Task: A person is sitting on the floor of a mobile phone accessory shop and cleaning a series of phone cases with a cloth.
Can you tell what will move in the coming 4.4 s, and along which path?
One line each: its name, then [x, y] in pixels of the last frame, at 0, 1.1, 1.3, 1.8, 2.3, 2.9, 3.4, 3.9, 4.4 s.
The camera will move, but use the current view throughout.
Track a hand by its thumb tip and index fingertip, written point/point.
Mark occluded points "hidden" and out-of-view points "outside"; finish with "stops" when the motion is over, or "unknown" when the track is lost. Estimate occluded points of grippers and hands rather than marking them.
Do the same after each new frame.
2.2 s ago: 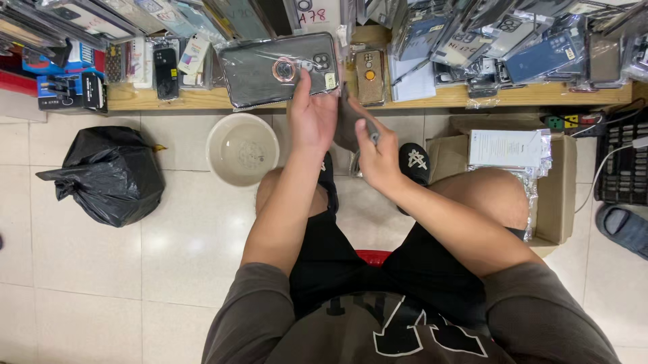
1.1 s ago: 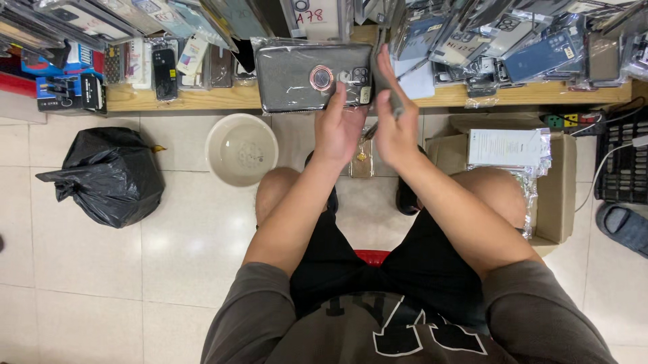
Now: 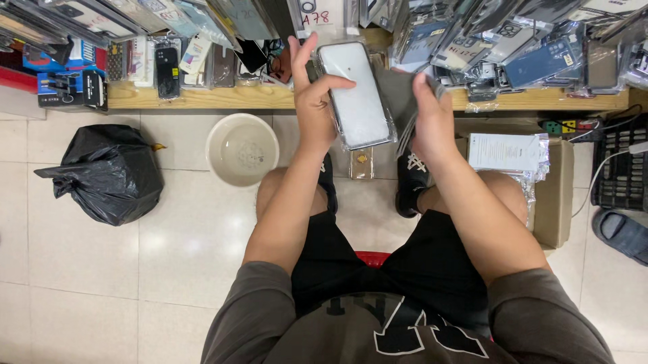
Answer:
grey cleaning cloth: [402, 99] [360, 111] [381, 90] [430, 63] [361, 111] [406, 60] [359, 115] [412, 57] [394, 102]
wrapped black phone case with ring holder: [353, 93] [343, 65] [372, 67] [376, 86] [354, 69] [378, 92] [349, 70] [390, 106] [338, 70]
left hand: [349, 77]/[354, 88] [316, 80]/[338, 52] [340, 92]/[370, 73] [354, 92]/[362, 65] [321, 82]/[332, 61] [360, 99]/[362, 71] [321, 82]/[328, 52] [386, 112]/[390, 77] [319, 80]/[321, 58]
right hand: [419, 76]/[418, 76] [329, 156]/[322, 115] [349, 135]/[343, 86] [471, 51]/[462, 48] [335, 151]/[329, 108] [412, 73]/[409, 29] [332, 157]/[328, 112] [414, 69]/[414, 24] [408, 120]/[398, 79]

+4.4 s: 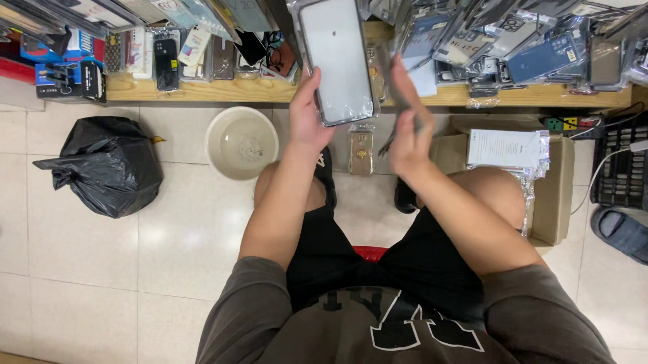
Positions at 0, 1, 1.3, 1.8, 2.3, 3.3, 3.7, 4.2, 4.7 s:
grey cleaning cloth: [393, 93] [422, 64] [346, 123] [365, 88] [408, 62] [359, 82] [354, 94] [405, 74] [367, 77]
wrapped black phone case with ring holder: [337, 61] [361, 73] [332, 57] [368, 58] [392, 102] [359, 123] [362, 121] [365, 118] [356, 126]
left hand: [318, 71]/[320, 49] [347, 84]/[347, 58] [301, 64]/[329, 46] [335, 88]/[365, 61] [396, 114]/[397, 78] [355, 110]/[357, 117] [365, 110]/[369, 107] [370, 98]/[374, 71] [368, 100]/[374, 75]
right hand: [407, 112]/[397, 69] [461, 54]/[443, 31] [333, 162]/[322, 123] [360, 116]/[353, 75] [417, 76]/[408, 32] [356, 113]/[343, 84] [341, 131]/[330, 108] [425, 59]/[411, 78] [363, 117]/[351, 80]

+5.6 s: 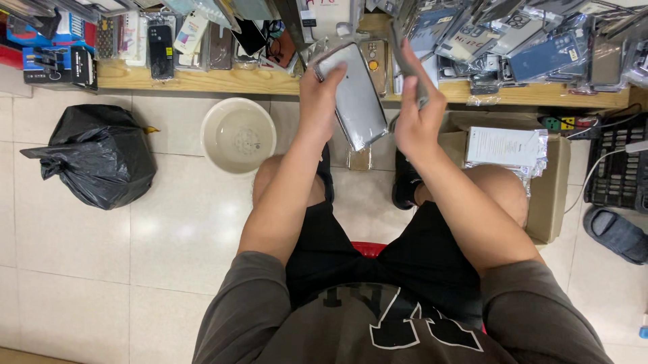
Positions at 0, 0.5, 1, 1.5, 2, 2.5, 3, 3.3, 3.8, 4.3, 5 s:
grey cleaning cloth: [407, 66] [391, 64] [402, 74] [375, 79] [422, 57] [408, 82] [411, 68] [379, 94] [392, 87] [417, 65] [380, 75]
wrapped black phone case with ring holder: [351, 96] [379, 111] [342, 75] [367, 84] [387, 90] [352, 68] [352, 63] [329, 56] [336, 59] [334, 60] [367, 81]
left hand: [342, 64]/[337, 50] [375, 87]/[390, 69] [304, 51]/[342, 48] [344, 80]/[373, 68] [368, 90]/[378, 71] [366, 85]/[356, 62] [373, 77]/[373, 80] [346, 65]/[331, 50] [354, 76]/[347, 63] [340, 68]/[341, 74] [361, 91]/[379, 75]
right hand: [408, 78]/[405, 47] [391, 75]/[389, 40] [392, 116]/[385, 72] [354, 121]/[352, 68] [456, 45]/[450, 53] [442, 65]/[414, 50] [424, 32]/[424, 40] [386, 78]/[366, 83] [405, 75]/[404, 69] [384, 107]/[391, 64] [372, 92]/[372, 58]

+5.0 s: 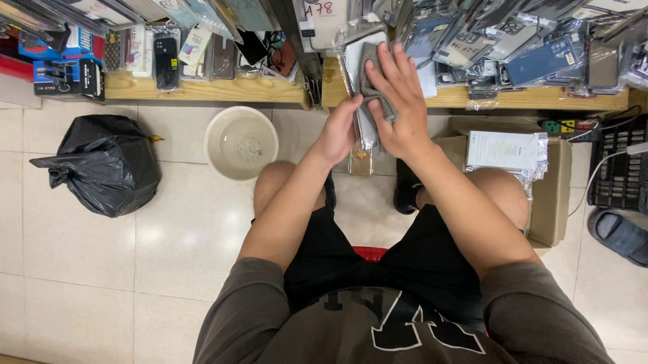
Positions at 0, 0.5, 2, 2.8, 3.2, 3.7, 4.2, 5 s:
grey cleaning cloth: [377, 81] [370, 91] [476, 54] [485, 49] [484, 48] [479, 54] [493, 58] [418, 71]
wrapped black phone case with ring holder: [361, 86] [357, 74] [365, 94] [371, 68] stops
wrapped gold phone case with ring holder: [361, 158] [361, 158] [361, 158] [361, 158] [359, 152] [360, 152] [397, 91] [368, 65]
left hand: [359, 97]/[377, 81] [336, 74]/[372, 65] [351, 102]/[356, 92] [355, 131]/[347, 130] [366, 170]/[359, 171] [367, 169]/[368, 172] [389, 117]/[395, 98] [371, 82]/[365, 47]
right hand: [369, 98]/[369, 65] [373, 117]/[366, 82] [533, 34]/[496, 29] [542, 22]/[513, 20] [541, 22]/[504, 14] [534, 28]/[509, 21] [539, 30]/[516, 20] [453, 54]/[460, 75]

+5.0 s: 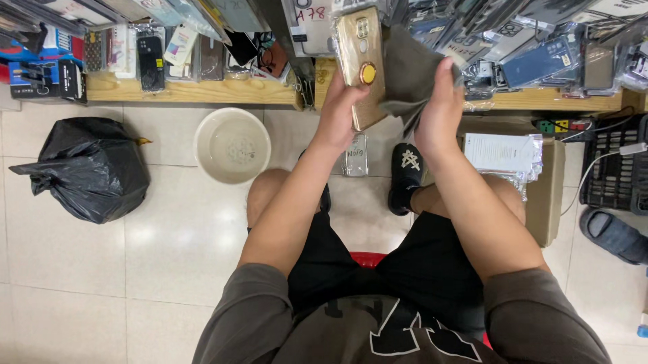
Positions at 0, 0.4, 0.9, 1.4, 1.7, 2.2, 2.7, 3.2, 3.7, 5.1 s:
grey cleaning cloth: [413, 76] [396, 65] [348, 125] [402, 77] [367, 104] [371, 123] [382, 123] [385, 117] [438, 72] [407, 87]
wrapped gold phone case with ring holder: [361, 69] [378, 131] [331, 63] [375, 138] [359, 66] [295, 61] [328, 58] [324, 68] [365, 80] [334, 63]
left hand: [365, 89]/[357, 51] [372, 97]/[388, 67] [299, 67]/[336, 65] [366, 104]/[396, 90] [315, 80]/[351, 79] [300, 65]/[295, 41] [343, 76]/[335, 56] [345, 83]/[332, 61] [377, 105]/[379, 90] [352, 81]/[342, 63]
right hand: [450, 61]/[457, 79] [377, 114]/[381, 62] [330, 178]/[316, 138] [371, 126]/[373, 72] [342, 159]/[333, 114] [386, 109]/[367, 100] [403, 104]/[388, 100] [390, 98]/[382, 102] [467, 48]/[459, 49] [427, 70]/[426, 76]

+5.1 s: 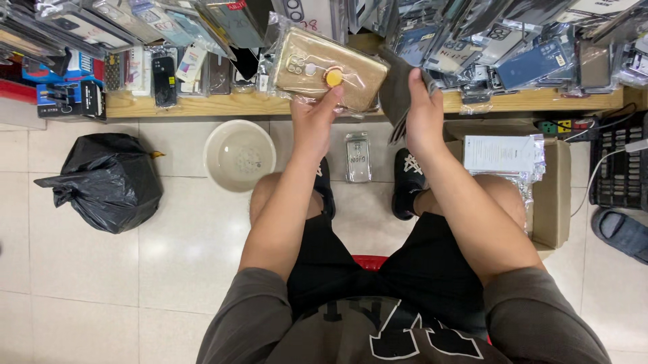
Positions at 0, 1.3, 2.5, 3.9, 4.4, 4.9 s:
grey cleaning cloth: [400, 91] [382, 112] [407, 86] [377, 88] [376, 92] [367, 105]
wrapped gold phone case with ring holder: [329, 71] [305, 74] [356, 106] [360, 134] [358, 133] [356, 152]
left hand: [345, 85]/[336, 70] [320, 86]/[311, 70] [336, 88]/[366, 84] [363, 126]/[372, 97] [364, 109]/[373, 95] [365, 116]/[372, 120]
right hand: [416, 73]/[419, 80] [399, 88]/[386, 96] [422, 85]/[412, 62] [375, 113]/[362, 82] [369, 106]/[364, 80] [358, 129]/[346, 95]

